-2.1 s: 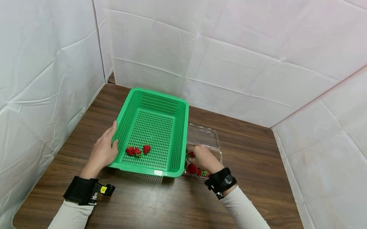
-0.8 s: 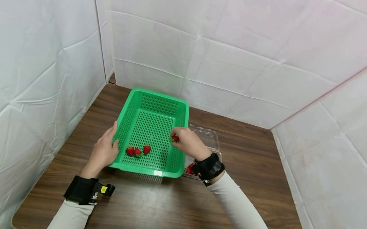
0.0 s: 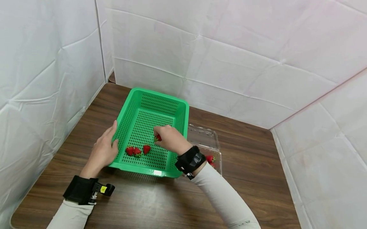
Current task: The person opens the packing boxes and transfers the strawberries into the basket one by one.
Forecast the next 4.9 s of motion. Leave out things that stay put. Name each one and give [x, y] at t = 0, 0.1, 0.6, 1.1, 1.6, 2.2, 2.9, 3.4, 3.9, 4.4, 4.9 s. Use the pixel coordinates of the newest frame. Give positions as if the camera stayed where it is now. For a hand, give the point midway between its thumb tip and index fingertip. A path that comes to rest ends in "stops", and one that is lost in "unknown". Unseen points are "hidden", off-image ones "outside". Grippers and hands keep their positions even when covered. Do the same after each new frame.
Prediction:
red strawberry: [158, 137] [156, 138] [148, 140] [144, 143] [144, 158] stops
right hand: [159, 141] [157, 141] [151, 142] [149, 145] [144, 145] [147, 144] [165, 142] [192, 140] [194, 158] [191, 166] [191, 165]

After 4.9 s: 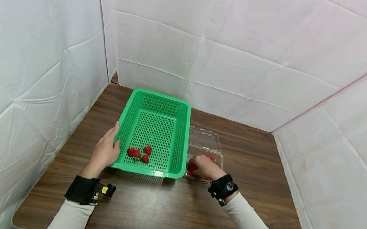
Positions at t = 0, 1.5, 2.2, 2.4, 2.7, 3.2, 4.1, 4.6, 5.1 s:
red strawberry: [193, 167] [190, 149] [177, 144] [173, 143] [169, 141] [162, 138] [150, 141] [143, 144] [141, 148]
right hand: [191, 166] [189, 150] [177, 146] [173, 145] [169, 143] [162, 141] [152, 143] [150, 145] [144, 148]

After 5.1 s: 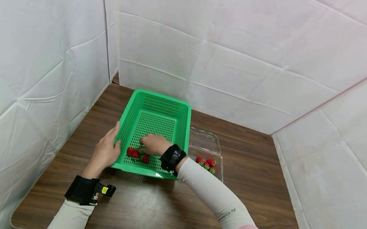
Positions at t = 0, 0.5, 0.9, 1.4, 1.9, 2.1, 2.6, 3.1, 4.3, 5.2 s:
red strawberry: [194, 170] [194, 170] [194, 170] [194, 170] [194, 170] [194, 170] [194, 170] [193, 169] [191, 166] [193, 150]
right hand: [144, 149] [144, 148] [147, 145] [159, 142] [177, 144] [182, 146] [192, 157] [194, 167] [195, 166] [194, 153]

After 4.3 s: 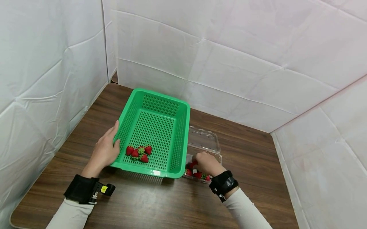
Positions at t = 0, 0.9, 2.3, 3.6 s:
red strawberry: [190, 165] [192, 149] [171, 140] [154, 140]
right hand: [194, 165] [193, 152] [171, 142] [156, 143]

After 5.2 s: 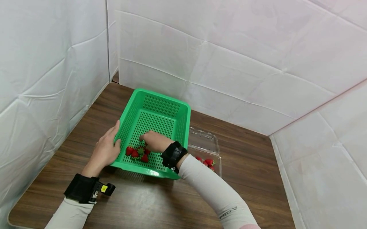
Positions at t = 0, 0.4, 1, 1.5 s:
red strawberry: [144, 144] [148, 142] [143, 132] [143, 132]
right hand: [146, 143] [150, 139] [152, 142] [156, 140]

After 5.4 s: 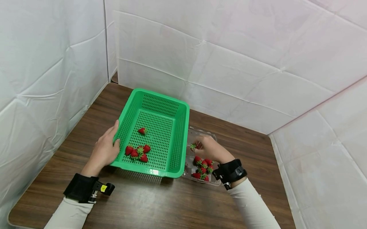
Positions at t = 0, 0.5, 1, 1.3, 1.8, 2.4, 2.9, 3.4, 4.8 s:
red strawberry: [196, 146] [190, 141] [182, 139] [177, 139] [169, 139] [156, 140] [149, 141] [143, 142] hidden
right hand: [194, 147] [188, 140] [180, 142] [175, 141] [168, 140] [155, 142] [153, 142] [145, 143] [147, 142]

